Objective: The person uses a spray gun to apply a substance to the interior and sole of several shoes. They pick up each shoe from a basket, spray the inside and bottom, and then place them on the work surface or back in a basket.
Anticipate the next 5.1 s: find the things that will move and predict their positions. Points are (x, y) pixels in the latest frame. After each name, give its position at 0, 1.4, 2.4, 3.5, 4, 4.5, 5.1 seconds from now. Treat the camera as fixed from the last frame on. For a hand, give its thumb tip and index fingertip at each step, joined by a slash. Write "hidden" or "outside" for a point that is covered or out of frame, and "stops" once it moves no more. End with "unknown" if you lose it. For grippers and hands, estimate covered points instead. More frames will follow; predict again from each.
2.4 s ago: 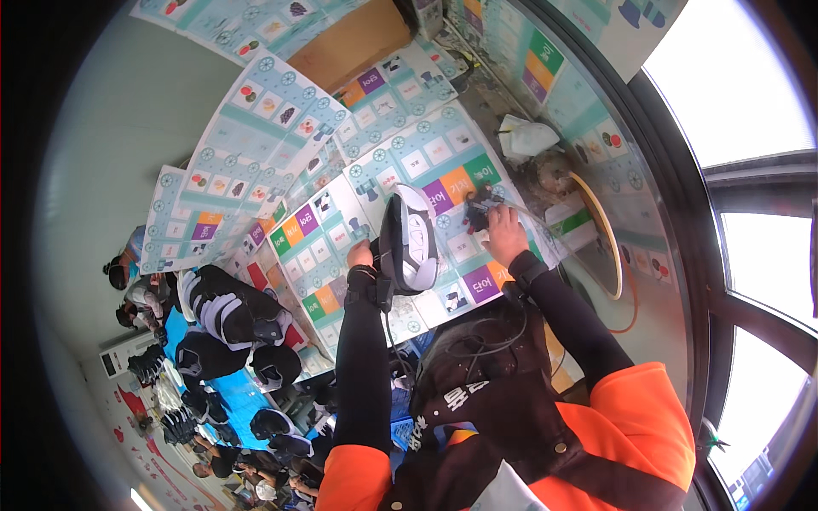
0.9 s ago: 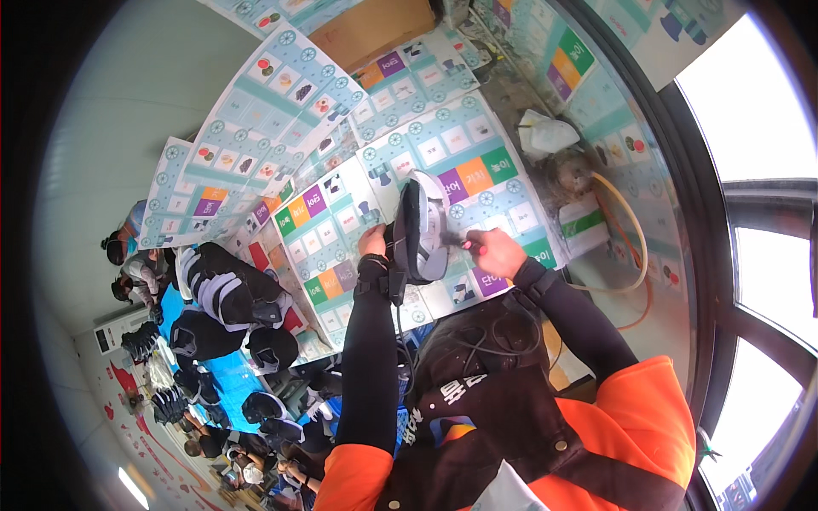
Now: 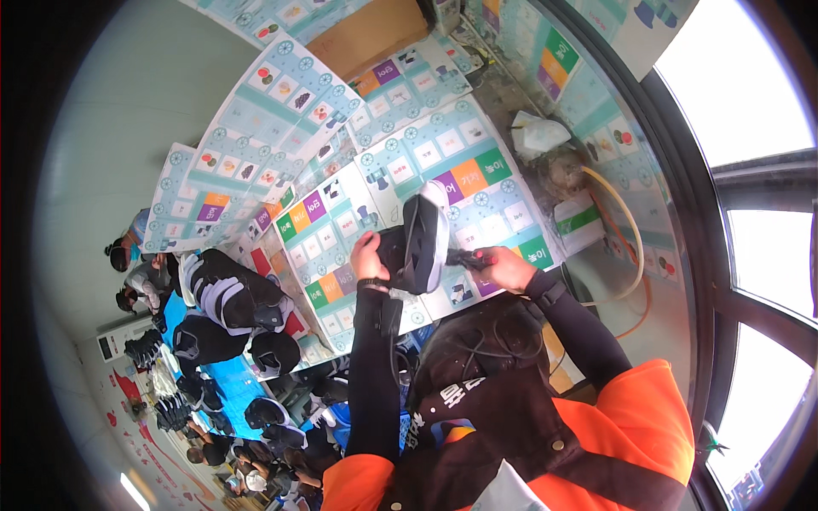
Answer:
black and white shoe: (417, 240) (392, 246) (393, 252) (395, 264) (396, 265) (399, 269) (402, 253)
black spray gun with hose: (470, 259) (446, 250) (444, 247) (443, 249) (443, 261) (443, 266) (453, 243)
left hand: (373, 233)/(371, 229) (364, 249)/(360, 242) (364, 255)/(350, 245) (366, 266)/(358, 252) (362, 266)/(359, 250) (368, 246)/(371, 253) (369, 241)/(371, 243)
right hand: (480, 273)/(474, 268) (456, 254)/(456, 255) (461, 260)/(454, 252) (456, 259)/(451, 255) (455, 265)/(452, 262) (458, 276)/(456, 273) (466, 254)/(465, 251)

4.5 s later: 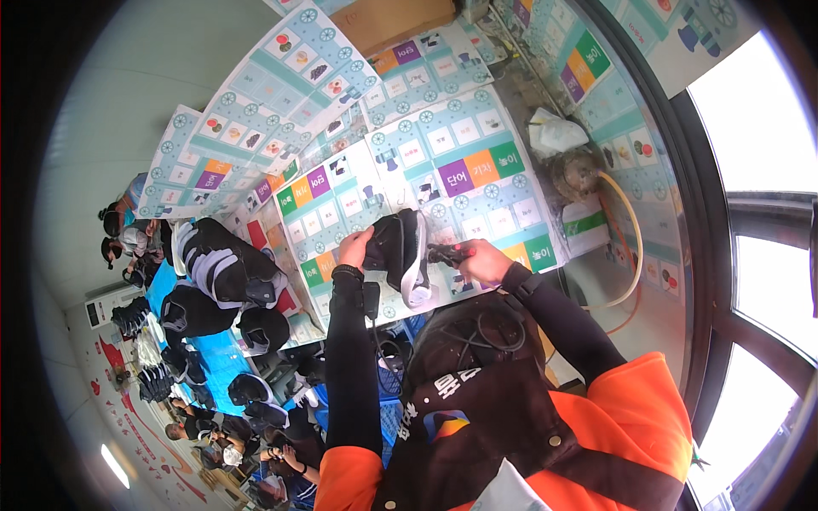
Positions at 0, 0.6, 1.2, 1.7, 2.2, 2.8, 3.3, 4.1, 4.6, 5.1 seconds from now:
black and white shoe: (400, 253) (405, 237) (403, 240) (405, 240) (404, 239) (418, 233) (366, 230) (399, 215) (397, 212) (398, 185)
black spray gun with hose: (447, 254) (461, 232) (452, 251) (451, 238) (460, 233) (505, 220) (501, 224) (472, 237) (469, 247) (483, 225)
left hand: (371, 227)/(373, 234) (373, 222)/(374, 224) (372, 225)/(372, 228) (373, 224)/(373, 226) (374, 224)/(373, 226) (422, 250)/(417, 246) (340, 232)/(333, 220) (431, 207)/(427, 201) (429, 204)/(427, 198) (429, 198)/(424, 188)
right hand: (462, 266)/(459, 263) (473, 245)/(471, 241) (466, 256)/(468, 257) (463, 250)/(460, 248) (469, 239)/(469, 242) (506, 238)/(508, 231) (510, 244)/(506, 240) (485, 243)/(481, 243) (486, 253)/(483, 253) (492, 244)/(491, 236)

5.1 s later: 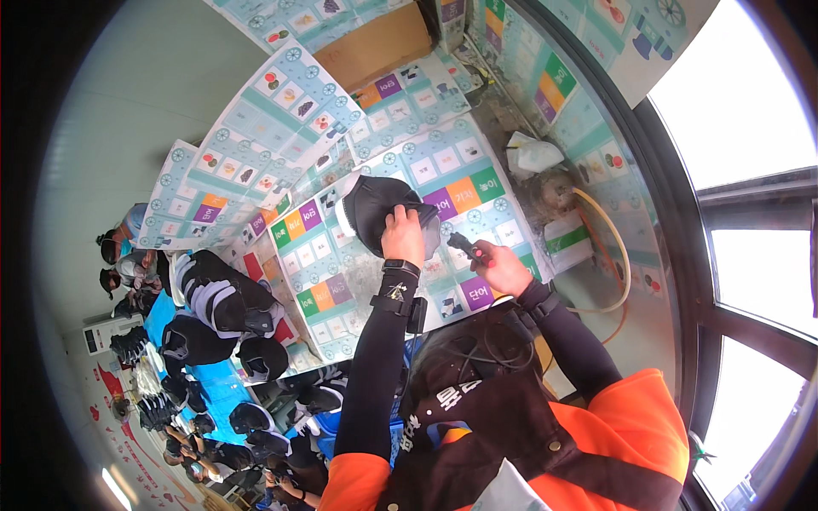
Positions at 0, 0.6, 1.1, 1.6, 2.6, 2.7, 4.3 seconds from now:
black and white shoe: (386, 215) (394, 222) (394, 245) (394, 257) (394, 262) (393, 262) (366, 289)
black spray gun with hose: (468, 248) (465, 246) (460, 257) (458, 266) (456, 273) (455, 273) (507, 264)
left hand: (416, 225)/(411, 216) (432, 228)/(423, 230) (417, 263)/(407, 259) (423, 286)/(413, 281) (424, 289)/(413, 287) (423, 288)/(412, 287) (325, 304)/(312, 286)
right hand: (477, 266)/(476, 258) (475, 254)/(474, 256) (472, 263)/(467, 263) (471, 273)/(467, 271) (471, 290)/(471, 287) (472, 288)/(472, 286) (393, 257)/(400, 253)

